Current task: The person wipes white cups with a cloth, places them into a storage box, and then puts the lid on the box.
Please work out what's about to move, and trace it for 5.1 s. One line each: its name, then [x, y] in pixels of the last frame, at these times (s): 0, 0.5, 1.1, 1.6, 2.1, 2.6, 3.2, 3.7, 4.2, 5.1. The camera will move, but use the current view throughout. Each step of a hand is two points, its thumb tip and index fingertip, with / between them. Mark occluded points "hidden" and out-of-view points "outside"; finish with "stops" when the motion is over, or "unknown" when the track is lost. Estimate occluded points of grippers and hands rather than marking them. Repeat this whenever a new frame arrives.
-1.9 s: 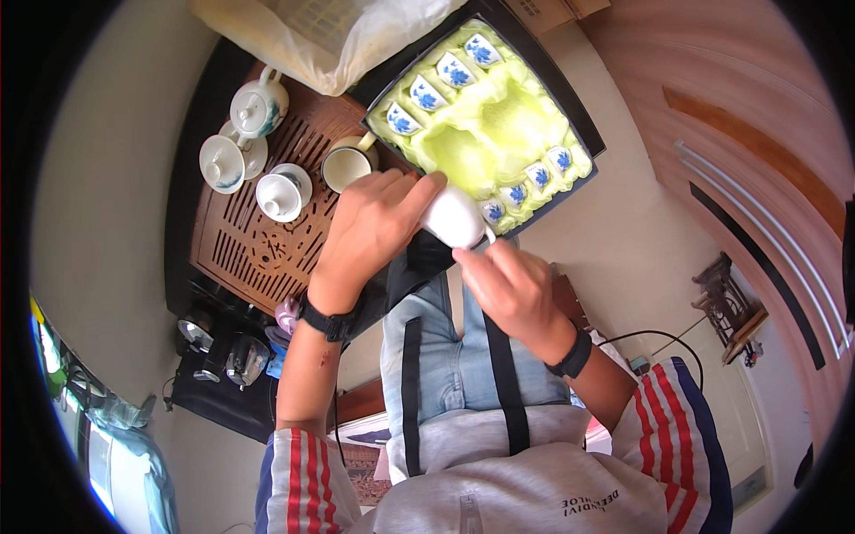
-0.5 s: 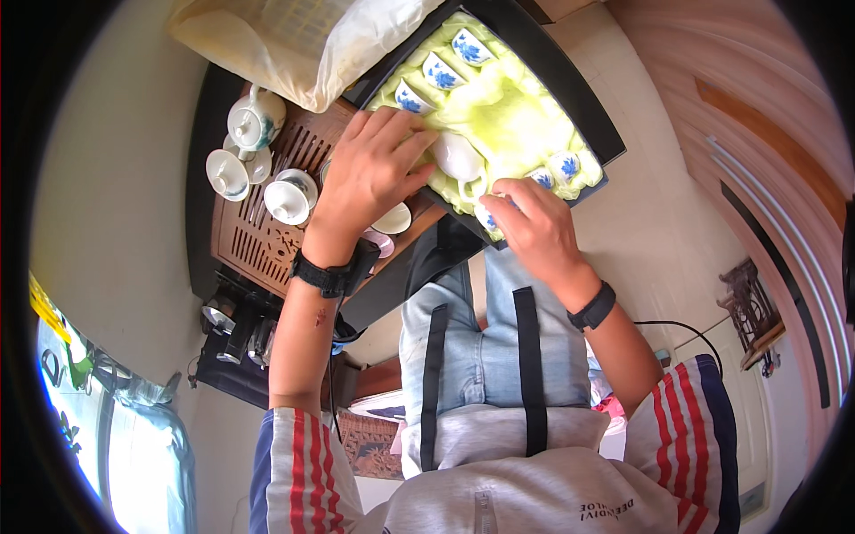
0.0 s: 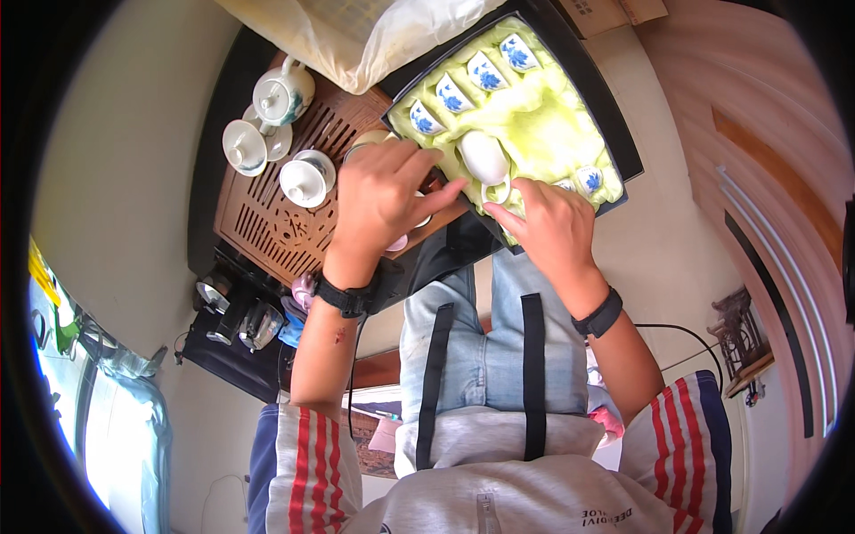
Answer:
white porcelain pitcher with blue flowers: [485, 159] [491, 158] [485, 165] [485, 159] [481, 172] [495, 174] [498, 174] [497, 171] [488, 164] [497, 160]
left hand: [452, 183]/[430, 163] [483, 212]/[490, 163] [451, 150]/[446, 146] [459, 145]/[446, 142] [443, 141]/[436, 142] [460, 147]/[443, 156] [462, 146]/[441, 149] [462, 143]/[435, 153] [459, 152]/[443, 150] [504, 189]/[479, 140]
right hand: [496, 208]/[519, 188] [496, 195]/[529, 200] [529, 184]/[542, 160] [490, 186]/[509, 165] [482, 197]/[498, 149] [497, 198]/[507, 148] [495, 199]/[509, 153] [489, 197]/[507, 152] [483, 194]/[494, 150] [513, 182]/[520, 136]

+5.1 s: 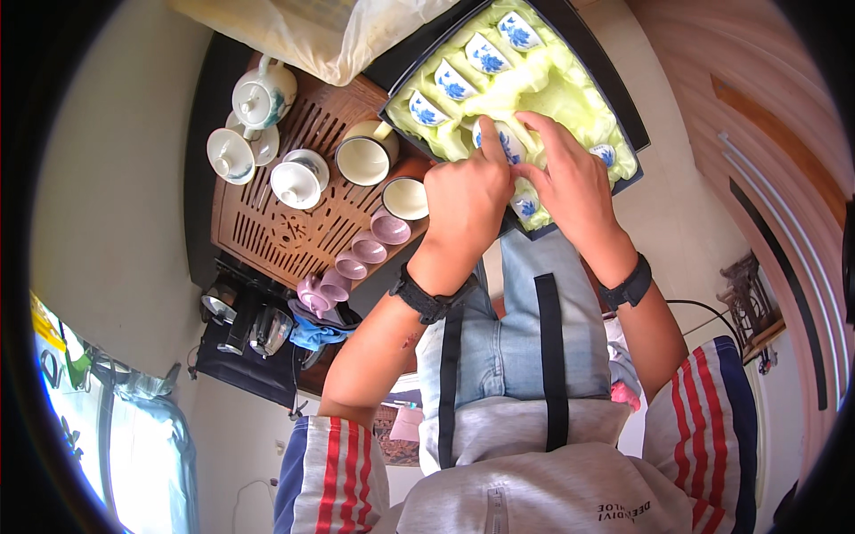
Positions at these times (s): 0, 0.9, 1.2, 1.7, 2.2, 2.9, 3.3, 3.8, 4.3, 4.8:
white porcelain pitcher with blue flowers: [501, 142] [503, 142] [508, 139] [503, 141] [497, 142] [498, 143] [501, 143] [508, 139] [521, 130] [484, 150]
left hand: [510, 172]/[479, 122] [522, 171]/[471, 131] [524, 163]/[482, 142] [517, 170]/[477, 139] [514, 173]/[470, 156] [508, 174]/[469, 154] [507, 228]/[489, 182] [515, 212]/[506, 179] [423, 212]/[393, 195] [334, 189]/[278, 153]
right hand: [519, 164]/[524, 115] [521, 162]/[528, 122] [524, 162]/[528, 128] [532, 156]/[525, 120] [517, 160]/[520, 125] [518, 165]/[520, 129] [511, 169]/[528, 121] [518, 167]/[544, 123] [517, 161]/[551, 121] [387, 198]/[387, 186]

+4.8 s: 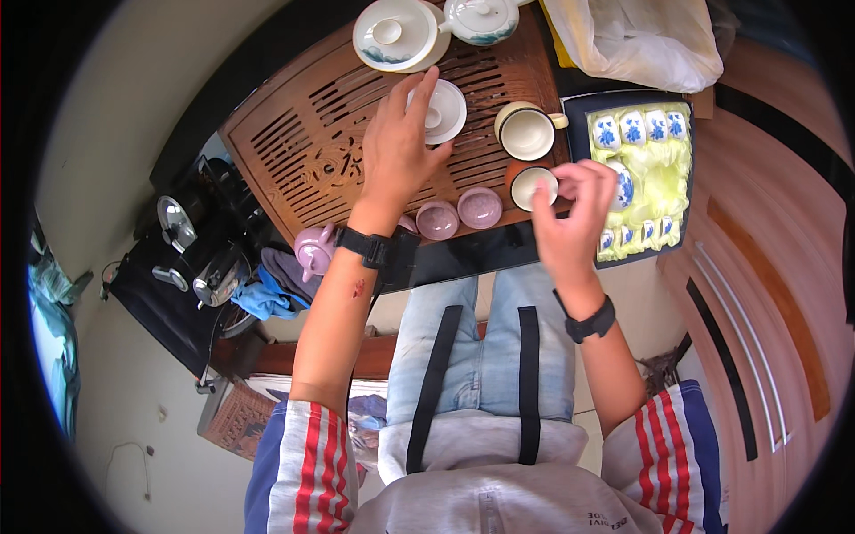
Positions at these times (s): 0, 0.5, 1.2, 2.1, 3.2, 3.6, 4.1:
blue-flowered gaiwan bowl with saucer: [440, 111] [439, 113] [590, 211] [663, 181] stops
white gaiwan lid: [436, 113] [430, 116] [584, 230] [661, 198] [659, 194] [656, 206] [652, 194]
left hand: [446, 144]/[437, 72] [441, 136]/[430, 78] [576, 242]/[599, 178] [653, 206]/[659, 157] [657, 199]/[653, 154] [657, 207]/[643, 173] [647, 206]/[634, 176]
right hand: [539, 181]/[556, 171] [459, 190]/[466, 174] [602, 214]/[585, 199] [676, 197]/[683, 176] [665, 198]/[670, 178] [666, 199]/[673, 173] [650, 205]/[655, 170]

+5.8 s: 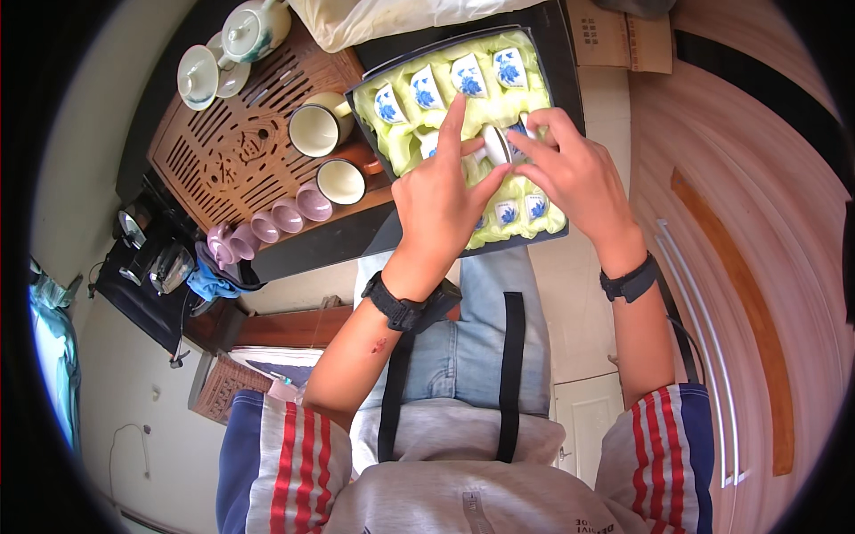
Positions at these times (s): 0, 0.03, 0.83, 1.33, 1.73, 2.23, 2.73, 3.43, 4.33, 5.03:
left hand: [503, 170]/[452, 97] [503, 170]/[453, 97] [505, 175]/[444, 95] [500, 181]/[460, 111] [484, 167]/[471, 98] [509, 162]/[443, 82] [498, 160]/[438, 90] [509, 175]/[484, 148] [508, 174]/[486, 145] [477, 163]/[481, 150]
right hand: [520, 169]/[510, 135] [524, 169]/[514, 137] [527, 166]/[526, 121] [520, 167]/[521, 126] [517, 170]/[523, 133] [515, 164]/[518, 131] [532, 165]/[529, 125] [516, 169]/[524, 133] [532, 162]/[547, 152] [521, 171]/[542, 154]

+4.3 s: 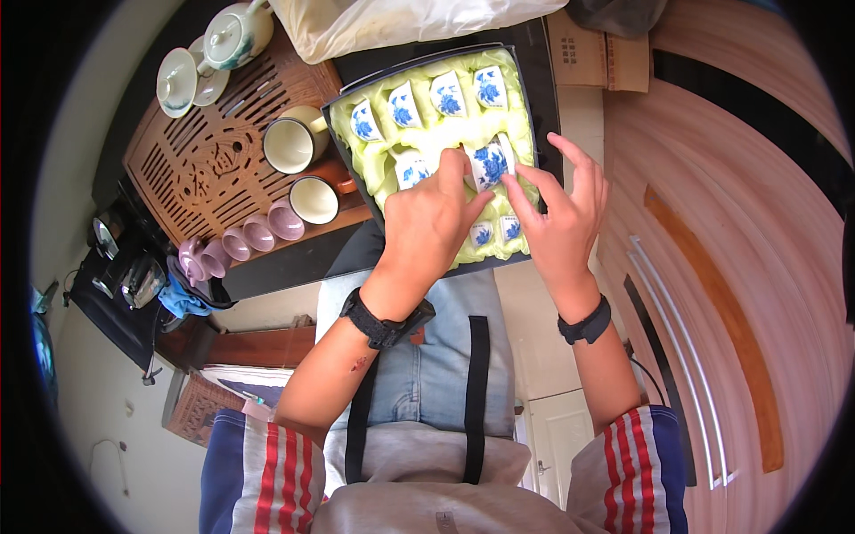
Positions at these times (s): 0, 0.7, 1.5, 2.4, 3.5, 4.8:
blue-flowered gaiwan bowl with saucer: [492, 163] [497, 163] [491, 164] [493, 163] [482, 161] [482, 188]
left hand: [485, 195]/[463, 165] [453, 183]/[459, 171] [454, 169]/[444, 173] [459, 177]/[456, 154] [453, 231]/[450, 209] [412, 218]/[385, 181]
right hand: [510, 183]/[526, 172] [498, 192]/[521, 174] [489, 188]/[522, 171] [486, 189]/[518, 169] [478, 186]/[514, 167] [529, 174]/[528, 157]

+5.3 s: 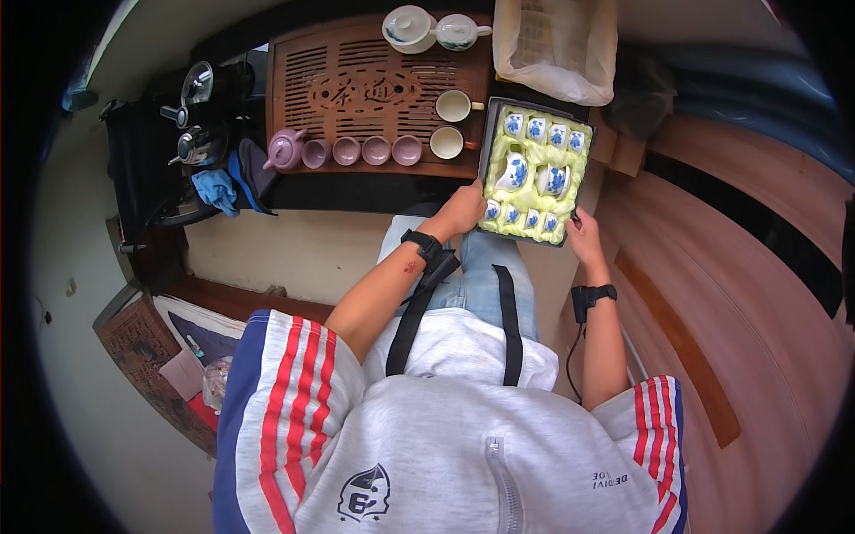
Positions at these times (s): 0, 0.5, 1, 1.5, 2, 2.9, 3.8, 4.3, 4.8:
tea set box with yellow-green lining: [534, 174] [545, 186] [540, 212] [522, 178] [544, 179] hidden hidden hidden hidden
blue and white printed box lid: [489, 133] [489, 133] [480, 141] [519, 144] [543, 166] [537, 169] stops
left hand: [482, 198]/[481, 186] [470, 171]/[464, 181] [436, 169]/[430, 169] [467, 194]/[459, 176] [525, 230]/[523, 212] [497, 172]/[484, 139] [488, 164]/[481, 148] [532, 105]/[531, 98] [530, 102]/[522, 115]
right hand: [566, 220]/[559, 205] [563, 229]/[556, 207] [554, 247]/[548, 236] [539, 212]/[525, 198] [543, 194]/[535, 179] [549, 187]/[559, 174] [566, 172]/[579, 167] [582, 138]/[576, 143] [581, 136]/[576, 138]

